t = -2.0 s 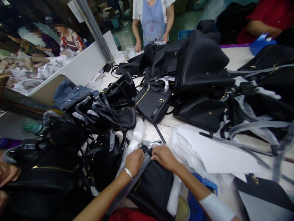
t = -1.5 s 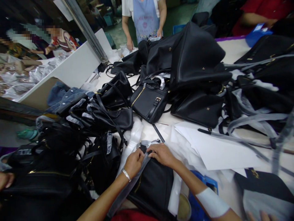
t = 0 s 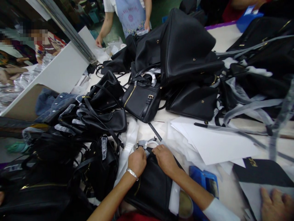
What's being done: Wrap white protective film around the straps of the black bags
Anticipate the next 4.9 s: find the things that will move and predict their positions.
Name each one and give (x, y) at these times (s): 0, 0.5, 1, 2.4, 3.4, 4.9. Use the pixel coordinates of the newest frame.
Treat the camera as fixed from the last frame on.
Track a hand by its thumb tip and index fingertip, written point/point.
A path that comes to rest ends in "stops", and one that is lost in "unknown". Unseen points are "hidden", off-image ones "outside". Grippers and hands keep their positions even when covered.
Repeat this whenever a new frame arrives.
black bag with film-wrapped straps: (152, 183) (152, 181) (153, 182) (146, 198) outside hidden
left hand: (143, 152)/(143, 153) (146, 149)/(148, 148) (153, 150)/(154, 149) (119, 191)/(123, 189) outside unknown
right hand: (156, 153)/(153, 155) (161, 151)/(155, 148) (160, 152)/(155, 149) (150, 162)/(146, 162) (139, 192)/(141, 175) unknown

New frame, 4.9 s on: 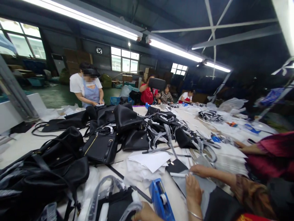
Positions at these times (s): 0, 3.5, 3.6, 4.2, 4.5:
black bag with gold zipper and long black straps: hidden (72, 196) (69, 209) outside outside

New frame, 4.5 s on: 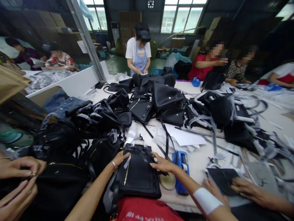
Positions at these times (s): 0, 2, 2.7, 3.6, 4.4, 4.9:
black bag with gold zipper and long black straps: (138, 172) (145, 169) (155, 172) (150, 170) (154, 173) (154, 163)
left hand: (132, 152)/(130, 155) (138, 152)/(136, 149) (145, 154)/(143, 151) (106, 163)/(108, 160) (127, 160)/(129, 156) (153, 136)/(151, 135)
right hand: (152, 163)/(152, 151) (181, 165)/(193, 156) (177, 180)/(172, 168) (135, 177)/(132, 173) (166, 148)/(165, 145) (160, 141)/(160, 141)

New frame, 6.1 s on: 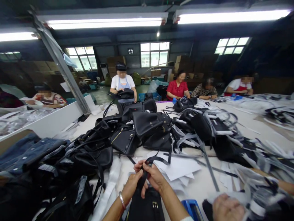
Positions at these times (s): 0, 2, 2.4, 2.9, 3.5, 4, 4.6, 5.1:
black bag with gold zipper and long black straps: (146, 207) outside outside outside outside outside stops
left hand: (143, 169)/(148, 188) outside outside outside outside outside outside outside

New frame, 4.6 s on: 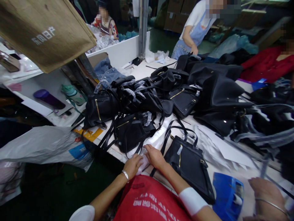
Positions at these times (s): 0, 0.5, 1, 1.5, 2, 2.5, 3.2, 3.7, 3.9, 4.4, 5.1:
translucent white film sleeve: hidden hidden (142, 157) (148, 157) (155, 155) (147, 161) (158, 174) (159, 163) (164, 162) (156, 165) (145, 166)
left hand: (141, 161)/(142, 160) (138, 160)/(138, 155) (138, 155)/(137, 156) (147, 154)/(144, 149) (155, 155)/(154, 150) (141, 148)/(139, 148) (155, 172)/(155, 173) (153, 164)/(159, 159) (162, 165)/(166, 161) (155, 167)/(156, 164) (148, 161)/(147, 161)
right hand: (149, 154)/(147, 149) (154, 155)/(152, 153) (196, 160)/(194, 165) (210, 206)/(205, 194) (173, 166)/(174, 167) (156, 173)/(156, 173) (165, 175)/(164, 177) (168, 160)/(169, 170) (168, 156)/(169, 167) (160, 166)/(160, 169) (160, 154)/(159, 155)

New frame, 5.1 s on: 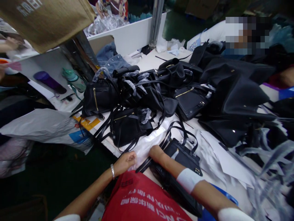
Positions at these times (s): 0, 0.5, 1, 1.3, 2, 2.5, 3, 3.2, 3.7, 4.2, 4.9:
black bag with gold zipper and long black straps: (178, 172) (177, 175) (178, 181) (177, 181) (175, 183) (176, 184) (177, 182) (178, 181) (180, 178) (182, 175) (187, 175)
translucent white film sleeve: (134, 166) (135, 163) (146, 169) (146, 172) (138, 173) (139, 174) (145, 174) (148, 176) (150, 172) (155, 167) (193, 168)
left hand: (137, 162)/(136, 162) (139, 162)/(138, 162) (144, 169)/(145, 169) (144, 172)/(143, 171) (141, 171)/(140, 168) (143, 171)/(141, 169) (144, 173)/(143, 169) (148, 175)/(146, 171) (149, 168)/(148, 169) (154, 166)/(154, 166) (190, 167)/(194, 166)
right hand: (153, 155)/(152, 156) (160, 151)/(160, 152) (168, 164)/(167, 162) (158, 170)/(156, 169) (164, 173)/(160, 171) (162, 174)/(158, 172) (161, 177)/(159, 174) (157, 179)/(155, 171) (164, 172)/(163, 173) (167, 169)/(165, 165) (199, 173)/(195, 160)

